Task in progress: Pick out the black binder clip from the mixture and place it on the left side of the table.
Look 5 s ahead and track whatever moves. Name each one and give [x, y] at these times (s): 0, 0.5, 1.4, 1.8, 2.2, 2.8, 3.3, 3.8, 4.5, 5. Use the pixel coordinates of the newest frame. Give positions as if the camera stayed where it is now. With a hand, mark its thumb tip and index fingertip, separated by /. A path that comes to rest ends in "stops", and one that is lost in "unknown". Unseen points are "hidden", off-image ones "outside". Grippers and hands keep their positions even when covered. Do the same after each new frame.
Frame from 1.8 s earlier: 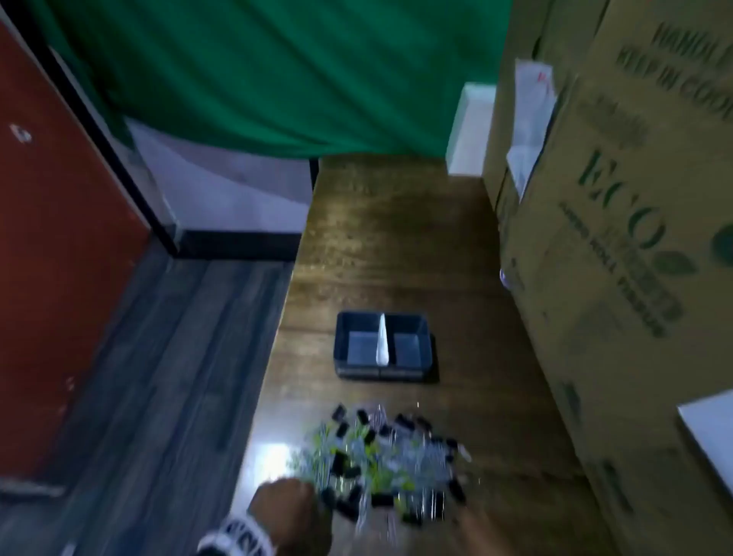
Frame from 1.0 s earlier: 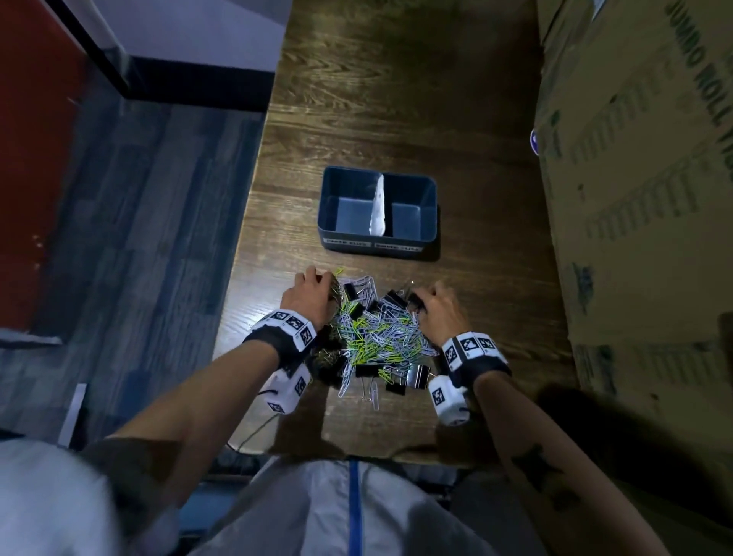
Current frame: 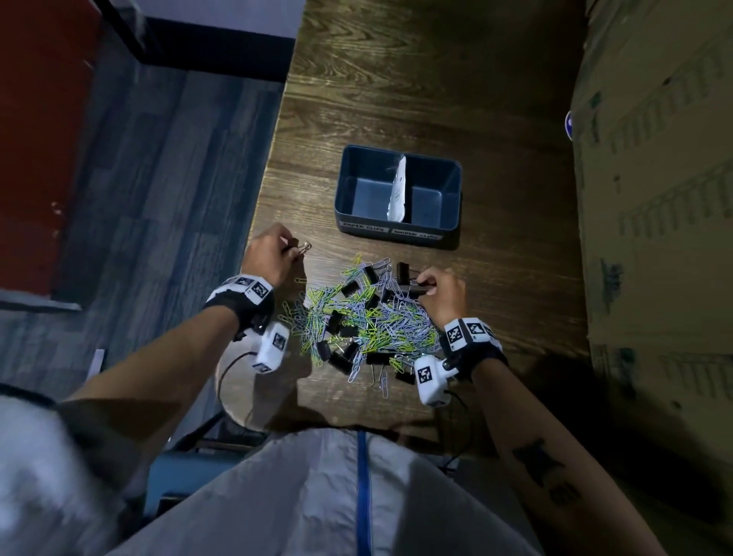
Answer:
black binder clip: [403, 273] [403, 273] [404, 277] [388, 286] [323, 267] [275, 276] stops
black binder clip: hidden hidden hidden hidden hidden hidden hidden hidden [363, 325] [262, 312]
black binder clip: [421, 285] [439, 277] [486, 292] stops
black binder clip: hidden hidden [452, 313] [447, 309] [472, 294] [510, 294] [513, 315] stops
black binder clip: hidden hidden hidden hidden [454, 357] [454, 357] [454, 357] [443, 346] [439, 345] [440, 340]
left hand: [297, 252]/[290, 244] [336, 309]/[332, 293] [389, 291]/[409, 269] [385, 297]/[385, 275] [332, 270]/[325, 265] [279, 279]/[270, 272] [317, 337]/[305, 314] [350, 331]/[347, 312] [366, 324]/[362, 318] [264, 316]/[260, 306]
right hand: [426, 301]/[413, 285] [436, 288]/[432, 274] [439, 331]/[444, 303] [442, 327]/[444, 303] [467, 305]/[464, 287] [501, 298]/[507, 284] [495, 331]/[503, 328] [437, 352]/[444, 321] [432, 356]/[438, 338] [433, 352]/[441, 332]

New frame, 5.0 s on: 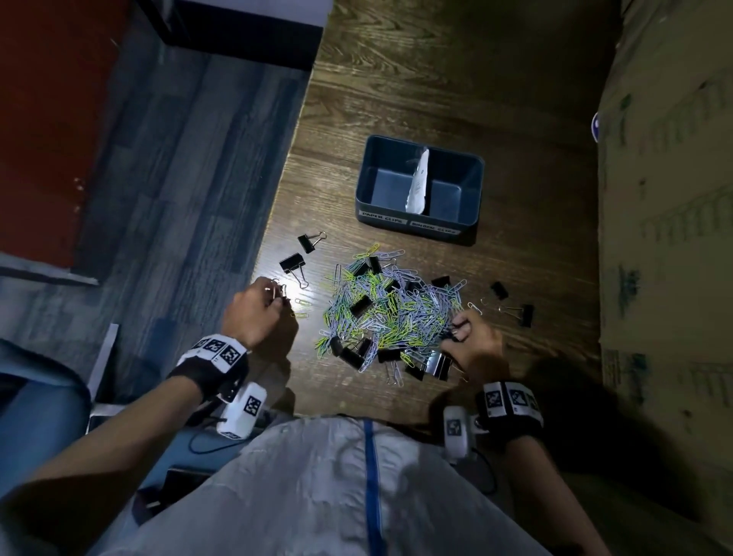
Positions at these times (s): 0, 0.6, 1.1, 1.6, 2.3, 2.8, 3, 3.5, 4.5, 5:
black binder clip: [451, 334] [513, 322] stops
black binder clip: [443, 367] [443, 367] [443, 367] [441, 366] [441, 346] [506, 328] [514, 330] [500, 345] stops
black binder clip: [432, 363] [432, 363] [432, 363] [432, 363] [432, 363] [432, 363] [432, 363] [428, 359] [482, 336] [505, 308]
left hand: [279, 299]/[276, 289] [299, 326]/[308, 311] [335, 318]/[344, 302] [308, 321]/[300, 314] [369, 338]/[359, 325] [360, 336]/[360, 315] [354, 334]/[362, 309] [342, 316]/[349, 285] [358, 296]/[365, 273] [370, 274]/[388, 254]
right hand: [443, 346]/[453, 326] [509, 329]/[514, 321] [475, 343]/[479, 332] [434, 390]/[444, 362] [433, 363]/[443, 346] [496, 333]/[517, 326] [506, 339]/[523, 326] [409, 358]/[433, 347] [468, 343]/[475, 326] [491, 310]/[499, 295]

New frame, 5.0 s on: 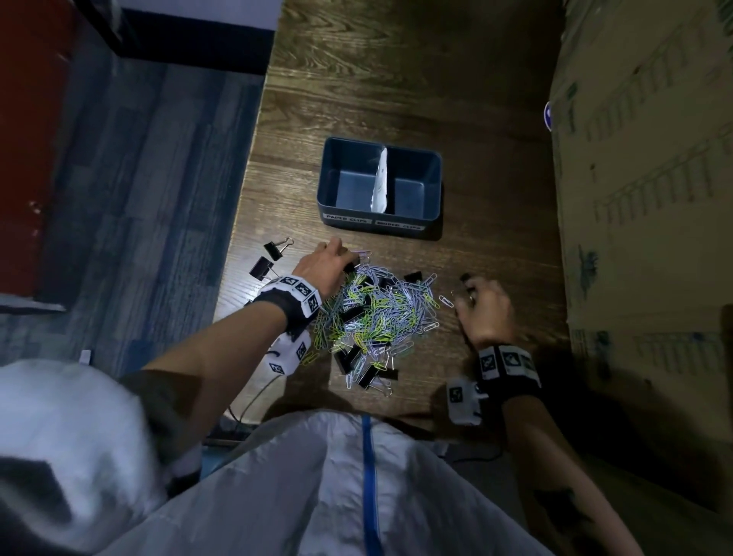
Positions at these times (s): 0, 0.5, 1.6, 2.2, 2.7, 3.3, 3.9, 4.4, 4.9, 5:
black binder clip: [349, 266] [351, 283] [272, 259] stops
black binder clip: hidden hidden [337, 284] [342, 282] [343, 276] [302, 304] [258, 335] stops
black binder clip: hidden hidden hidden hidden hidden [353, 285] [367, 284] [315, 270] [286, 278] [281, 279]
black binder clip: [413, 277] [410, 277] [490, 295] hidden hidden hidden hidden hidden hidden hidden
black binder clip: hidden hidden [384, 283] [384, 285] [385, 284] [408, 295] [434, 287] [487, 299] [479, 311] hidden
left hand: [340, 276]/[356, 255] [347, 288]/[345, 271] [278, 264]/[268, 255] [335, 307]/[334, 275] [348, 305]/[353, 279] [338, 313]/[344, 311] [351, 291]/[363, 274] [322, 271]/[322, 268] [273, 284]/[275, 271] [287, 299]/[290, 284]
right hand: [461, 301]/[468, 285] [398, 280]/[408, 276] [481, 298]/[490, 290] [379, 298]/[379, 275] [382, 296]/[382, 284] [401, 306]/[406, 299] [427, 292]/[431, 284] [483, 305]/[488, 296] [474, 320]/[474, 305] [440, 331]/[442, 322]

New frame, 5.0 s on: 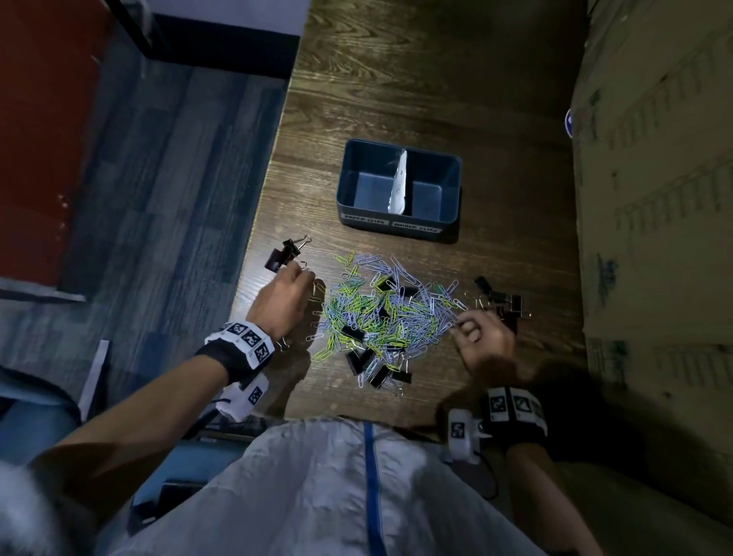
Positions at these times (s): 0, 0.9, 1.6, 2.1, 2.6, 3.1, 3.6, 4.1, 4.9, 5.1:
black binder clip: hidden [361, 362] [361, 362] [372, 359] [374, 363] [335, 309] [290, 292] [288, 293] stops
black binder clip: hidden hidden hidden [363, 315] [363, 315] [363, 315] [363, 315] [363, 315] [368, 314] [361, 300]
black binder clip: [401, 376] [406, 359] [479, 312] [517, 323] [527, 335] stops
black binder clip: [379, 376] [379, 376] [379, 376] [379, 376] [388, 369] [401, 360] [501, 313] [507, 338] stops
left hand: [303, 296]/[307, 282] [349, 376]/[362, 348] [346, 338]/[354, 322] [356, 366]/[372, 351] [360, 366]/[373, 357] [336, 316]/[344, 296] [294, 295]/[298, 287] [326, 320]/[332, 299] [370, 332]/[369, 308] [365, 315]/[357, 295]
right hand: [453, 334]/[456, 325] [393, 370]/[395, 353] [471, 322]/[470, 312] [507, 332]/[512, 317] [381, 386]/[386, 356] [390, 373]/[394, 351] [478, 311]/[486, 308] [437, 316]/[438, 304] [386, 318]/[389, 307] [390, 329]/[388, 306]

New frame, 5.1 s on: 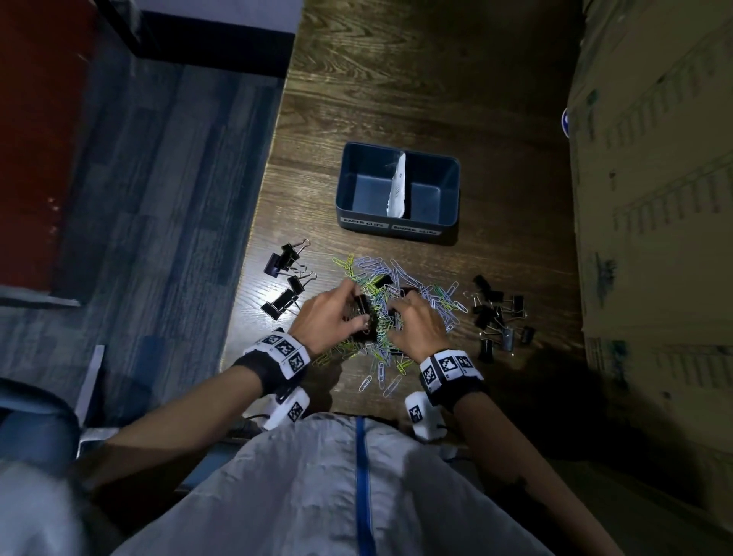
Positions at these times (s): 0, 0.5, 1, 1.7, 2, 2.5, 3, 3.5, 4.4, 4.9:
black binder clip: [362, 305] [308, 260] [319, 265] stops
black binder clip: [383, 281] [383, 281] [384, 280] [388, 281] [375, 286] [290, 265] [288, 274] [288, 274] [288, 274] hidden
black binder clip: [362, 336] [362, 336] [362, 336] [362, 336] [362, 336] [362, 336] [362, 336] [369, 337] [336, 300] [287, 271]
black binder clip: [395, 318] [400, 322] [445, 308] hidden hidden hidden hidden hidden hidden hidden
black binder clip: [409, 291] [409, 291] [409, 291] [409, 291] [405, 292] [412, 296] [432, 290] [520, 307] hidden hidden
left hand: [366, 319]/[358, 300] [315, 272]/[303, 251] [361, 292]/[371, 271] [374, 298]/[379, 279] [376, 298]/[376, 284] [294, 268]/[292, 261] [352, 341]/[354, 317] [364, 344]/[372, 330] [332, 306]/[336, 293] [283, 270]/[282, 265]
right hand: [390, 332]/[389, 309] [398, 329]/[401, 321] [431, 316]/[430, 304] [441, 297]/[440, 288] [422, 303]/[405, 287] [409, 304]/[413, 288] [422, 296]/[430, 291] [514, 316]/[522, 304] [407, 349]/[404, 346] [407, 361]/[411, 346]

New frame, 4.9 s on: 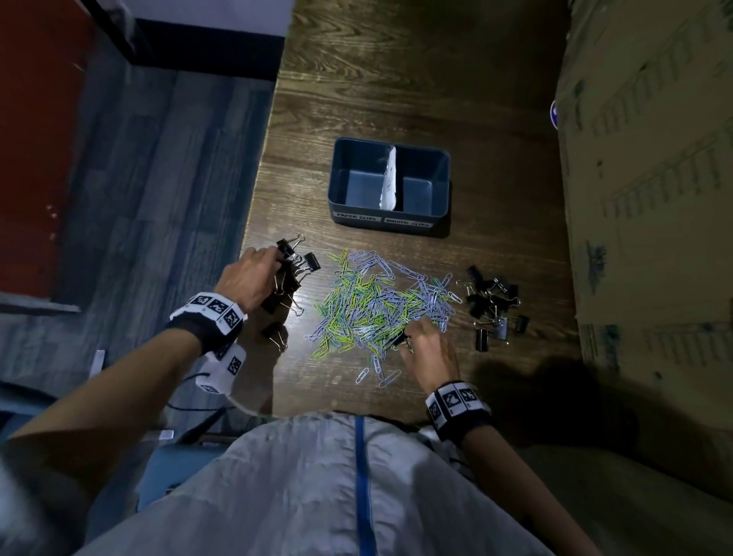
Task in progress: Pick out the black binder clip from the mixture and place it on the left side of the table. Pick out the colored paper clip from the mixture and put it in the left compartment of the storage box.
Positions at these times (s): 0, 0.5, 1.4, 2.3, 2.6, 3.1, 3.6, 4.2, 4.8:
pile of colored paper clips: [373, 304] [373, 304] [391, 287] [387, 285] [416, 287] [418, 289] [416, 295] [410, 303] [401, 311]
black binder clip: [400, 339] [400, 337] [400, 332] [466, 318] [454, 324] [438, 337] [508, 301] hidden hidden
left hand: [278, 265]/[277, 261] [319, 313]/[323, 298] [362, 347]/[375, 323] [443, 324]/[457, 293] [438, 310]/[439, 298] [427, 300]/[422, 306] [423, 311]/[433, 272] [385, 293]/[380, 258] [396, 304]/[384, 270]
right hand: [403, 352]/[407, 338] [410, 356]/[409, 343] [404, 344]/[402, 326] [476, 322]/[470, 316] [461, 325]/[456, 326] [440, 333]/[437, 331] [504, 306]/[503, 298] [410, 326]/[414, 298] [401, 322]/[414, 289]

